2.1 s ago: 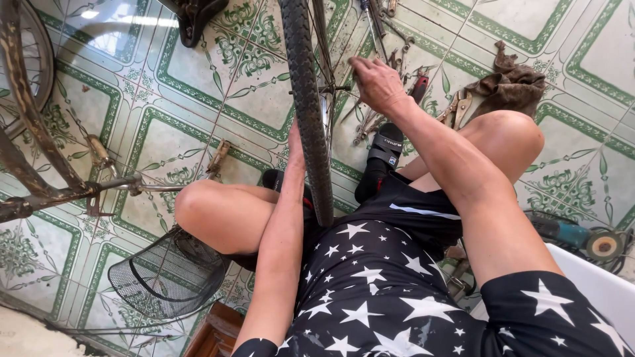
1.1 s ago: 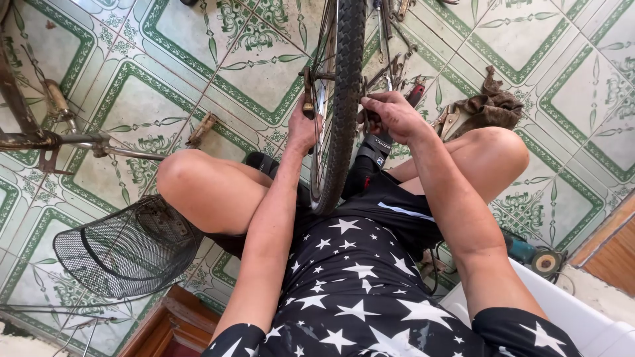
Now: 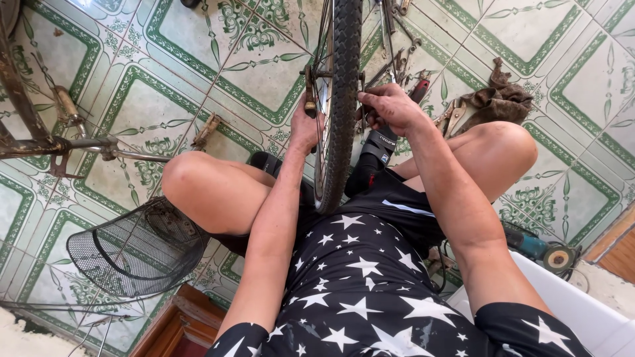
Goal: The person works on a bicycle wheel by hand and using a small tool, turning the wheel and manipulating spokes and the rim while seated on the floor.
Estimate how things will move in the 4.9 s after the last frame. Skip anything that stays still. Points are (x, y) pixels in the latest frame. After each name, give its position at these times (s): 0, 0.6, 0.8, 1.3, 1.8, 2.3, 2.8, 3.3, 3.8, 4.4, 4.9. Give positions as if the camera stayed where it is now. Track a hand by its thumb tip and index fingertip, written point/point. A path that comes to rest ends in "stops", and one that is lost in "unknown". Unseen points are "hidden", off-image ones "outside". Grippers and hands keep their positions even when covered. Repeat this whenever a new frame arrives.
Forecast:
bicycle wheel with black tire: (341, 94) (337, 89) (332, 89) (333, 90) (340, 91) (341, 93) (336, 92) (326, 87) (315, 87) (337, 89) (343, 96)
small metal spanner: (361, 98) (364, 82) (363, 66) (377, 69) (368, 99) (364, 101) (360, 91) (362, 64) (373, 68) (367, 99) (364, 105)
right hand: (360, 94)/(356, 100) (360, 82)/(359, 74) (363, 66)/(360, 50) (373, 71)/(377, 66) (365, 100)/(364, 109) (363, 95)/(359, 102) (358, 97)/(360, 98) (361, 70)/(356, 51) (370, 70)/(372, 60) (366, 94)/(361, 98) (364, 93)/(360, 99)

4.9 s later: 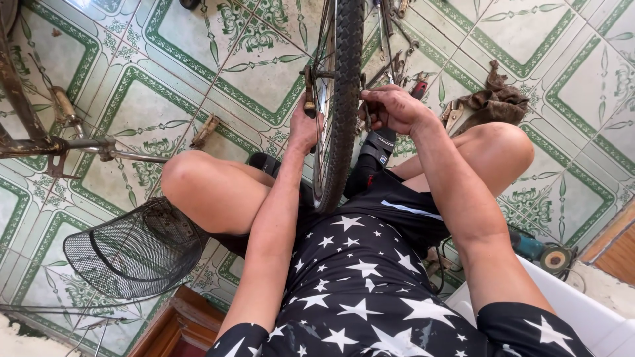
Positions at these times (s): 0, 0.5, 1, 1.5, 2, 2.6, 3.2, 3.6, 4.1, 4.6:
bicycle wheel with black tire: (343, 94) (341, 94) (326, 91) (309, 86) (328, 91) (334, 95) (324, 91) (314, 93) (321, 92) (332, 96)
small metal spanner: (365, 102) (361, 96) (363, 71) (370, 60) (369, 100) (362, 103) (361, 84) (356, 60) (374, 93) (366, 103)
left hand: (319, 112)/(310, 91) (321, 111)/(310, 91) (324, 110)/(313, 95) (305, 100)/(314, 100) (314, 112)/(305, 92) (316, 115)/(310, 96) (327, 110)/(310, 92) (313, 109)/(306, 93) (325, 112)/(309, 93) (315, 116)/(311, 99)
right hand: (365, 91)/(360, 97) (359, 100)/(358, 106) (360, 74)/(357, 56) (368, 63)/(368, 46) (368, 95)/(364, 107) (359, 92)/(356, 102) (359, 85)/(361, 78) (358, 71)/(352, 54) (370, 96)/(372, 103) (362, 99)/(358, 106)

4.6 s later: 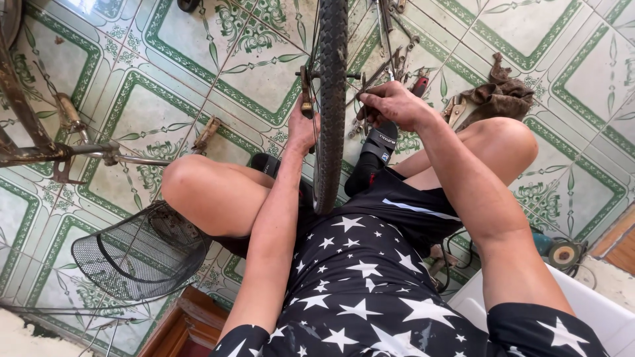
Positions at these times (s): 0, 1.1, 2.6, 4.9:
bicycle wheel with black tire: (331, 93) (325, 93) (331, 94) (313, 86)
small metal spanner: (365, 99) (362, 86) (361, 99) hidden
left hand: (316, 114)/(312, 98) (329, 113)/(310, 94) (315, 114)/(308, 95) (317, 107)/(314, 101)
right hand: (361, 95)/(358, 102) (358, 87)/(360, 89) (358, 89)/(358, 101) unknown

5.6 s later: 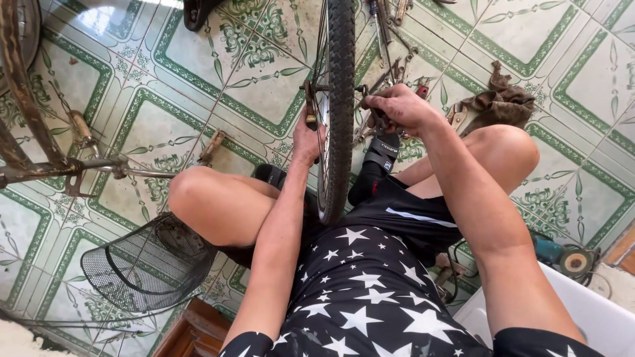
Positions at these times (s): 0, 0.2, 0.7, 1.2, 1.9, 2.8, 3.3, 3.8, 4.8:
bicycle wheel with black tire: (338, 101) (337, 102) (327, 101) (320, 98) (324, 104) (329, 105) (326, 100) (316, 102) (336, 104)
small metal spanner: (369, 105) (368, 103) (359, 102) (361, 79) (368, 111) (362, 108) (361, 92) (353, 73) (366, 109)
right hand: (367, 98)/(367, 110) (364, 93)/(367, 106) (355, 105)/(358, 105) (361, 85)/(359, 70) (368, 105)/(368, 113) (358, 99)/(359, 106) (358, 92)/(359, 87) (355, 84)/(353, 68) (362, 101)/(362, 110)

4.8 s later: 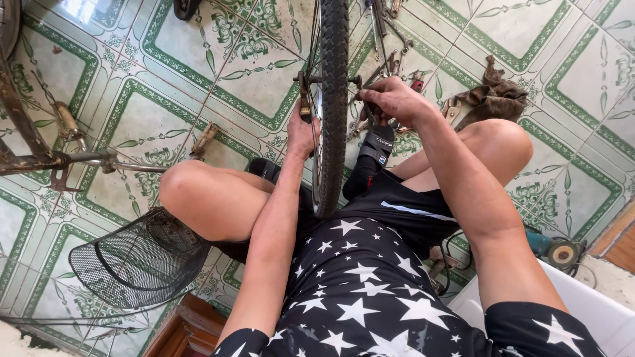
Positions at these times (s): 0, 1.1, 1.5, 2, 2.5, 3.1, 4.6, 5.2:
bicycle wheel with black tire: (333, 95) (315, 93) (310, 92) (320, 95) (332, 97) (327, 99) (327, 96) (338, 98)
small metal spanner: (364, 100) (354, 68) (356, 66) (370, 97) (366, 97) (356, 94) (372, 102) (366, 99)
left hand: (315, 116)/(310, 101) (315, 112)/(306, 96) (301, 104)/(312, 105) (323, 114)/(309, 97) (316, 118)/(312, 103) stops
right hand: (361, 93)/(361, 102) (355, 80)/(352, 62) (357, 77)/(353, 63) (366, 90)/(365, 98) (363, 84)/(363, 95) (354, 95)/(355, 92) (366, 91)/(363, 99) (359, 86)/(362, 97)

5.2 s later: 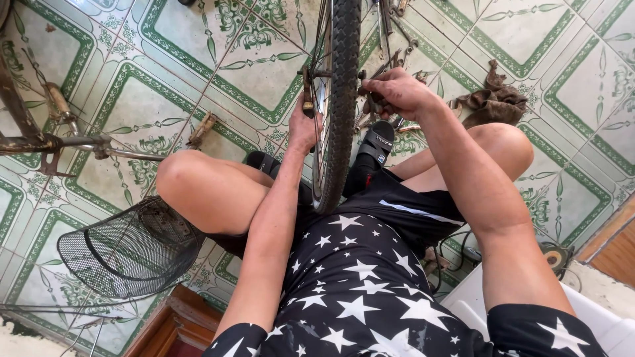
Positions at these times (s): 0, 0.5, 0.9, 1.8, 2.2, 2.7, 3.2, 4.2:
bicycle wheel with black tire: (340, 93) (329, 91) (318, 95) (326, 95) (335, 96) (333, 95) (323, 93) (324, 96)
small metal spanner: (369, 95) (362, 85) (357, 68) (373, 99) (372, 95) (359, 97) (361, 66) (375, 103)
right hand: (364, 82)/(365, 93) (359, 86)/(358, 80) (358, 77)/(354, 63) (369, 88)/(364, 96) (367, 82)/(368, 95) (358, 95)/(358, 96) (361, 78)/(359, 63) (370, 90)/(366, 97)

